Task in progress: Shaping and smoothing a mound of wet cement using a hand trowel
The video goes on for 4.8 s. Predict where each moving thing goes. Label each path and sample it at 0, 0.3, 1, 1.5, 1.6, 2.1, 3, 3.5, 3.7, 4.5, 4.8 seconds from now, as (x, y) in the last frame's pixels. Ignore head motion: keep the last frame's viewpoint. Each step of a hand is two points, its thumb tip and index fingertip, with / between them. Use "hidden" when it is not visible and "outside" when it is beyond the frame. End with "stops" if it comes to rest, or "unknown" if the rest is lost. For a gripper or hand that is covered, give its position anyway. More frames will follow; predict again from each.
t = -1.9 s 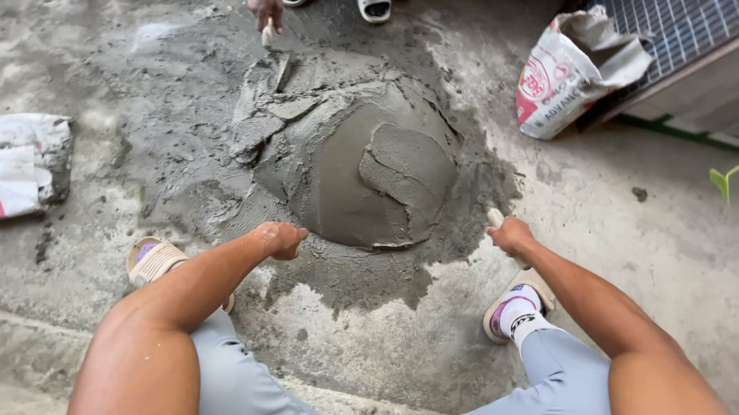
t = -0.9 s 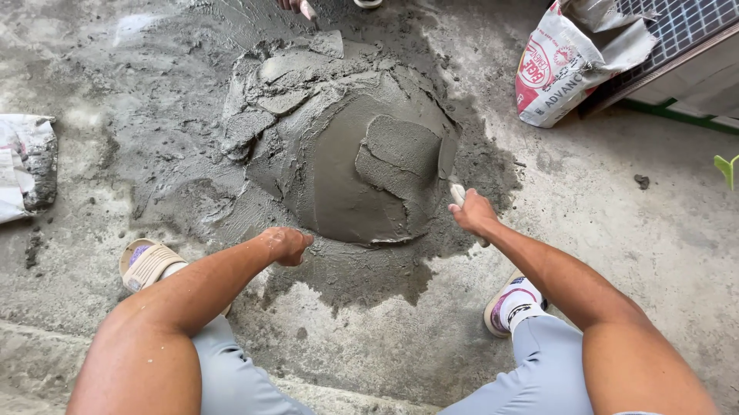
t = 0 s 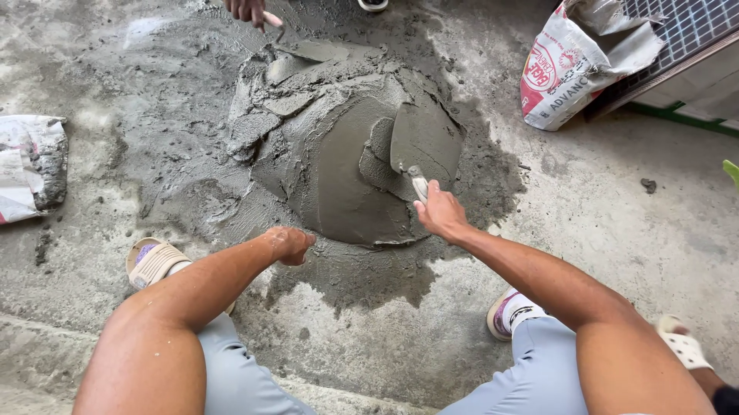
pointed hand trowel with pale wooden handle: (409, 164) (400, 163) (386, 168) (380, 178) (378, 180) (373, 192) (373, 217) (379, 232) (383, 238) (378, 219) (384, 178)
right hand: (415, 205)/(428, 196) (409, 206)/(421, 197) (403, 207)/(412, 199) (410, 215)/(418, 202) (410, 218)/(418, 198) (410, 220)/(415, 200) (418, 230)/(409, 216) (419, 252)/(423, 242) (418, 263)/(428, 255) (411, 245)/(420, 236) (409, 209)/(418, 206)

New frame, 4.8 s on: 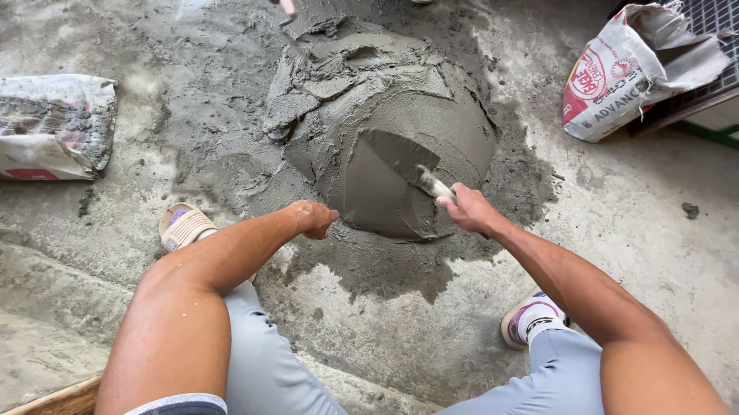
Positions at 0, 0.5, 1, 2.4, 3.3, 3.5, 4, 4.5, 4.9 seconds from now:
pointed hand trowel with pale wooden handle: (418, 169) (455, 160) (464, 174) (441, 232) (378, 240) (381, 240) (367, 239) (366, 227) (362, 212)
left hand: (324, 236)/(328, 220) (323, 235)/(328, 220) (324, 235)/(329, 220) (327, 233)/(331, 218) (281, 188)/(277, 191) (310, 203)/(307, 203) (312, 212)/(310, 208) (315, 215)/(313, 211) (311, 223)/(309, 219)
right hand: (440, 203)/(449, 201) (469, 184)/(468, 195) (474, 196)/(471, 207) (422, 255)/(429, 271) (397, 279)/(414, 269) (397, 277)/(408, 271) (379, 280)/(391, 267) (375, 270)/(388, 259) (369, 250)/(384, 241)

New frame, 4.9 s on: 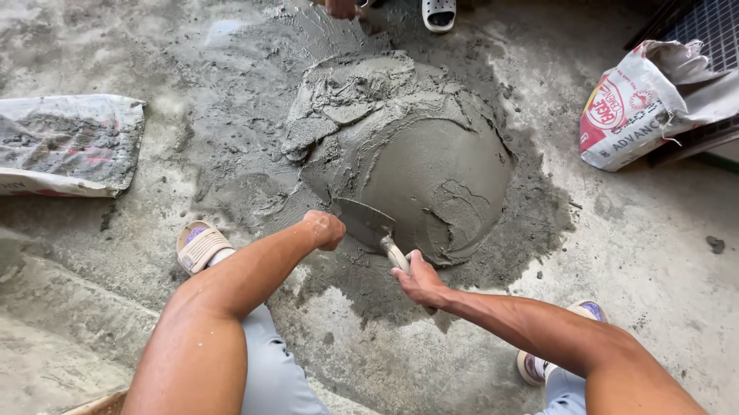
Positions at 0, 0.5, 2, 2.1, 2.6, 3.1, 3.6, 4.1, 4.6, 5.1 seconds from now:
pointed hand trowel with pale wooden handle: (382, 234) (395, 208) (442, 167) (444, 167) (449, 164) (469, 167) (489, 171) (496, 177) (497, 181) (495, 187)
right hand: (389, 273)/(403, 264) (406, 243)/(417, 239) (448, 201)/(457, 202) (451, 199)/(459, 201) (468, 195)/(471, 200) (491, 192)/(487, 197) (503, 192)/(499, 198) (510, 193)/(507, 205) (508, 207)/(512, 215) (502, 210)/(502, 223)

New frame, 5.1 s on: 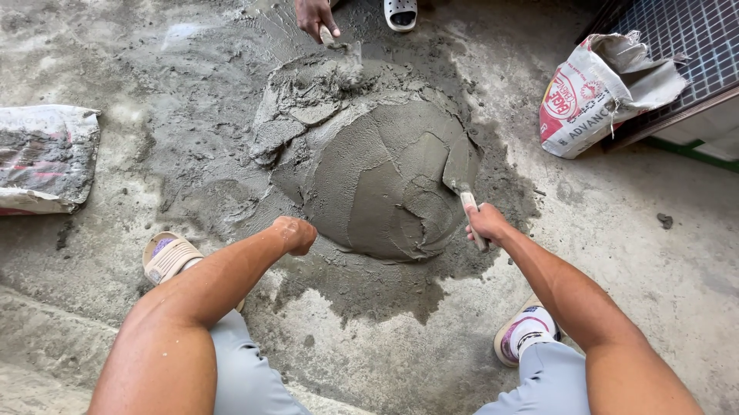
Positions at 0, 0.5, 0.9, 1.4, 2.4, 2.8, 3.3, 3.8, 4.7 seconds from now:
pointed hand trowel with pale wooden handle: (461, 184) (462, 188) (464, 188) (463, 188) (464, 215) (455, 226) (436, 221) (416, 197) (491, 232)
right hand: (468, 207)/(469, 219) (462, 215)/(469, 222) (464, 216)/(470, 222) (465, 215)/(472, 223) (465, 239)/(470, 248) (447, 244)/(451, 257) (423, 236)/(424, 252) (422, 218)/(417, 229) (490, 253)/(493, 263)

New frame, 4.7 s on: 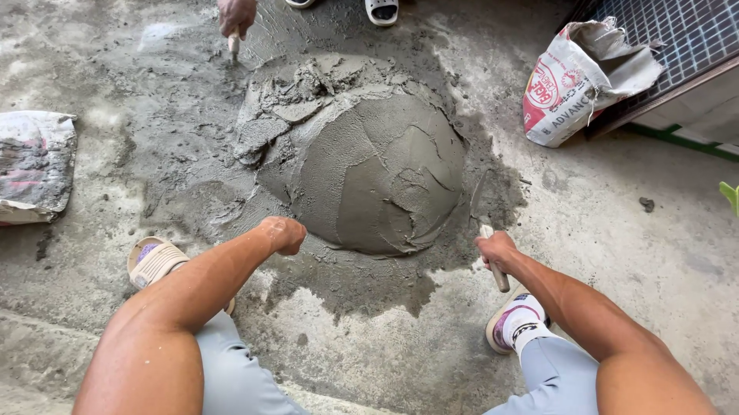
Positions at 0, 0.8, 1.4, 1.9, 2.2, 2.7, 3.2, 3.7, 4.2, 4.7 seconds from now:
pointed hand trowel with pale wooden handle: (479, 220) (451, 208) (439, 195) (422, 178) (411, 177) (388, 190) (371, 208) (369, 245) (374, 249) (372, 264)
right hand: (479, 241)/(482, 251) (447, 233)/(450, 242) (435, 219)/(440, 225) (425, 206)/(432, 208) (412, 209)/(427, 202) (406, 221)/(414, 214) (400, 232)/(406, 224) (395, 239)/(413, 255) (399, 274)/(413, 251) (388, 290)/(400, 281)

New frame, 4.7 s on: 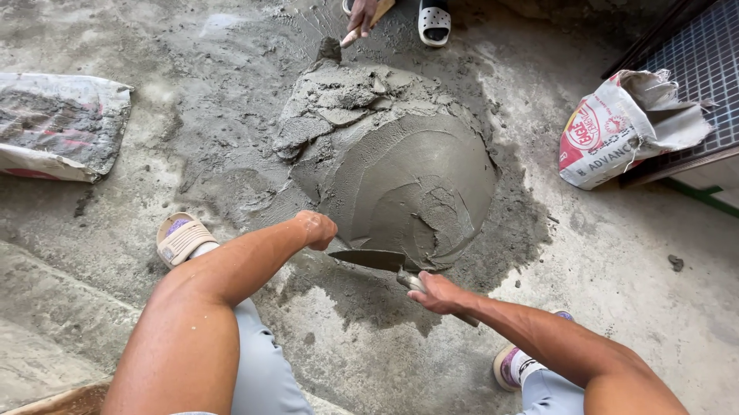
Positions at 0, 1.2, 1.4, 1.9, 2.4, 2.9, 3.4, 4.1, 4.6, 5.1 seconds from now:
pointed hand trowel with pale wooden handle: (396, 270) (403, 210) (412, 202) (435, 185) (446, 191) (464, 191) (473, 195) (374, 253) (374, 226) (402, 186)
left hand: (320, 242)/(320, 237) (325, 242)/(325, 236) (324, 242)/(322, 236) (323, 245)/(322, 238) (324, 244)/(323, 241) (321, 243)/(319, 240) (321, 244)/(320, 240) (299, 252)/(300, 247) stops
right hand: (409, 298)/(420, 291) (411, 231)/(419, 241) (417, 222)/(424, 233) (443, 201)/(445, 214) (453, 203)/(454, 217) (472, 203)/(471, 220) (475, 214)/(477, 229) (391, 287)/(396, 270) (385, 257)/(390, 242) (412, 209)/(419, 206)

